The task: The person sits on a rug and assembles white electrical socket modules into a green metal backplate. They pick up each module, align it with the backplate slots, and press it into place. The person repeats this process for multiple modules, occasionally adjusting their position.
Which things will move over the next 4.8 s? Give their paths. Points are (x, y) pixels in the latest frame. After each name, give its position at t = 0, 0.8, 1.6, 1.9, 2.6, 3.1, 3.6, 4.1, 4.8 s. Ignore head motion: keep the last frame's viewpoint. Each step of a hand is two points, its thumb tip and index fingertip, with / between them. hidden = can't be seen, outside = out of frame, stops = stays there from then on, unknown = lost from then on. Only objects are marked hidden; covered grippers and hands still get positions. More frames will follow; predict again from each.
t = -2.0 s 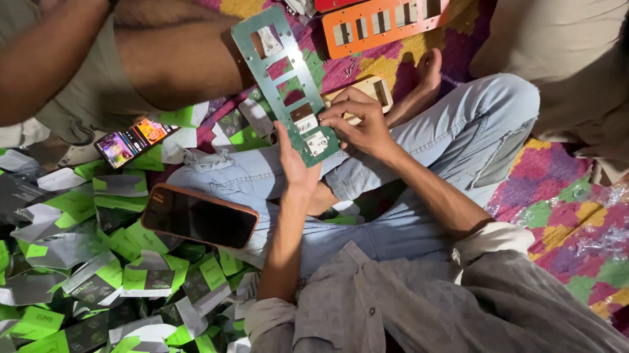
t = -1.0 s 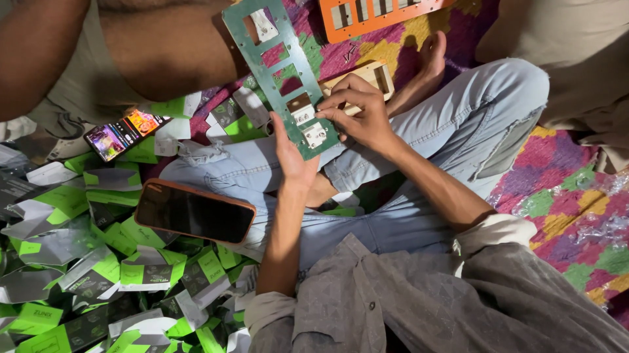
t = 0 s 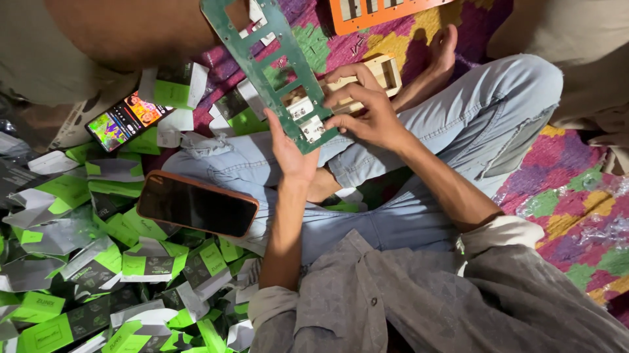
green backplate with white modules: (269, 69) (271, 70) (271, 70) (306, 58) (287, 73) (288, 71) (288, 74) (288, 68) (295, 67)
left hand: (266, 112)/(294, 91) (265, 113)/(293, 91) (268, 117)/(305, 94) (321, 117)/(300, 96) (318, 111)/(298, 99) (324, 114)/(300, 104) (324, 116)/(301, 105) stops
right hand: (326, 129)/(327, 106) (325, 131)/(326, 112) (340, 98)/(340, 89) (328, 141)/(329, 98) (345, 99)/(335, 87) (350, 56)/(356, 48) (353, 48)/(353, 44) (340, 114)/(337, 105) (337, 121)/(340, 115)

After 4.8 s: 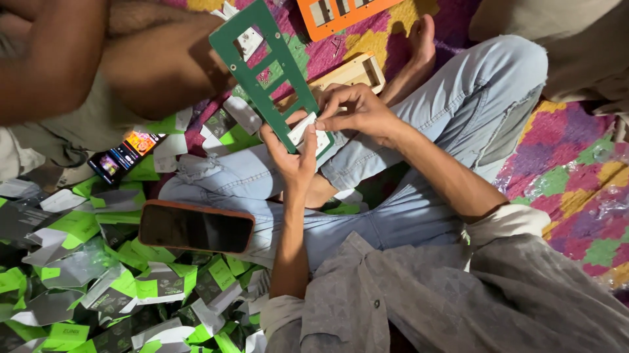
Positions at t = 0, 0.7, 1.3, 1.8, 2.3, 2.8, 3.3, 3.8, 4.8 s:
green backplate with white modules: (272, 81) (268, 81) (264, 80) (261, 84) (258, 85) (264, 83) (266, 84) (256, 86) (270, 92)
left hand: (312, 127)/(287, 116) (306, 127)/(284, 118) (304, 124)/(282, 117) (300, 124)/(281, 117) (297, 124)/(276, 116) (307, 124)/(283, 115) (308, 126)/(282, 118) (302, 123)/(279, 119) (295, 123)/(279, 115)
right hand: (322, 128)/(323, 122) (320, 123)/(319, 118) (318, 118)/(314, 115) (317, 120)/(312, 116) (315, 121)/(311, 118) (307, 120)/(301, 103) (308, 119)/(302, 108) (305, 117)/(309, 113) (310, 131)/(315, 124)

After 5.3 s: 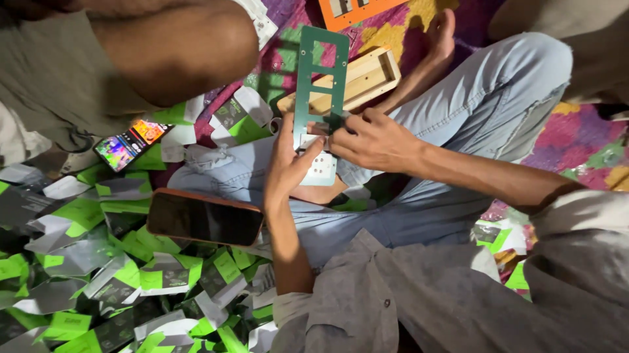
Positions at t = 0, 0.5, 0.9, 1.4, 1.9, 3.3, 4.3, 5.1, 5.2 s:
green backplate with white modules: (319, 105) (307, 96) (308, 94) (316, 94) (305, 85) (257, 83) (272, 74) (284, 75) (286, 77)
left hand: (322, 141)/(311, 120) (321, 128)/(306, 113) (321, 126)/(306, 109) (328, 126)/(313, 110) (322, 124)/(309, 112) (299, 120)/(278, 115) (314, 117)/(293, 111) (321, 121)/(298, 112) (321, 120)/(299, 113)
right hand: (347, 147)/(336, 139) (330, 137)/(334, 126) (337, 133)/(330, 124) (344, 128)/(341, 123) (347, 48)/(341, 39) (339, 67)/(336, 68) (328, 109)/(325, 108) stops

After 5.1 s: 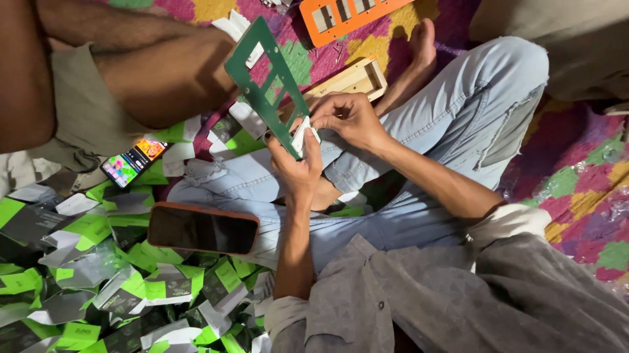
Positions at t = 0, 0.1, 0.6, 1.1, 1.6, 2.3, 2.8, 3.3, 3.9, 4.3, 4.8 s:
right hand: (315, 123)/(314, 121) (314, 123)/(314, 121) (314, 126)/(313, 123) (314, 123)/(316, 120) (312, 121)/(311, 115) (314, 122)/(303, 110) (312, 118)/(304, 112) (314, 115)/(308, 114) (312, 117)/(303, 118) (315, 119)/(303, 115) (315, 119)/(306, 112)

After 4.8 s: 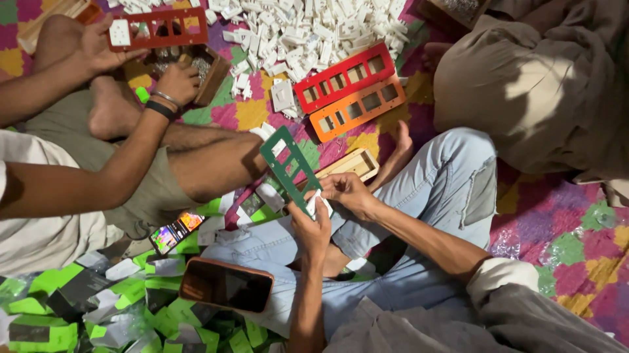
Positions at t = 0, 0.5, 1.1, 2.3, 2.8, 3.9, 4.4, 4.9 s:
green backplate with white modules: (294, 174) (295, 174) (286, 174) (277, 219) (279, 218) (315, 210) stops
left hand: (319, 199)/(307, 194) (320, 199)/(306, 194) (316, 200)/(279, 185) (245, 233)/(270, 195) (250, 232)/(278, 198) (287, 205)/(317, 191) (289, 204)/(319, 190) (292, 203)/(323, 192)
right hand: (321, 193)/(315, 188) (321, 193)/(318, 190) (328, 185)/(319, 179) (329, 171)/(328, 165) (298, 168)/(288, 165) (326, 188)/(322, 182) (326, 189)/(322, 184) (323, 192)/(325, 186)

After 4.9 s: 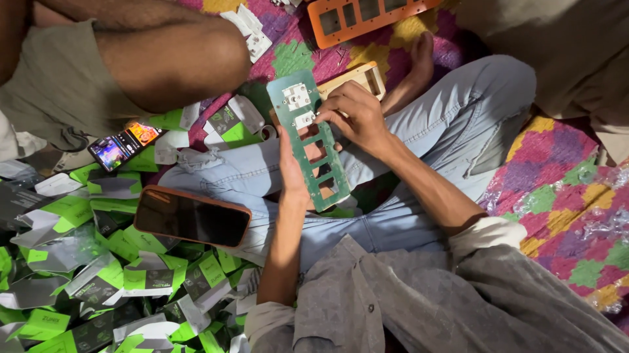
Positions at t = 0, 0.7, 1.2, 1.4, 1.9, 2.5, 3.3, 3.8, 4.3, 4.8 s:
green backplate with white modules: (309, 140) (299, 139) (297, 139) (298, 140) (298, 140) (313, 126) (319, 132) (340, 140) (333, 140) (340, 139)
white switch module: hidden hidden hidden hidden hidden hidden hidden hidden (261, 32) (334, 101)
left hand: (276, 126)/(316, 116) (261, 129)/(304, 112) (259, 130)/(300, 113) (259, 131)/(299, 113) (259, 130)/(300, 110) (289, 134)/(283, 108) (306, 131)/(285, 120) (326, 144)/(290, 124) stops
right hand: (318, 118)/(322, 110) (316, 137)/(311, 106) (313, 130)/(319, 120) (312, 134)/(311, 118) (313, 135)/(307, 113) (321, 130)/(310, 99) (323, 124)/(306, 99) (309, 105)/(302, 97) (255, 27)/outside (346, 89)/(341, 82)

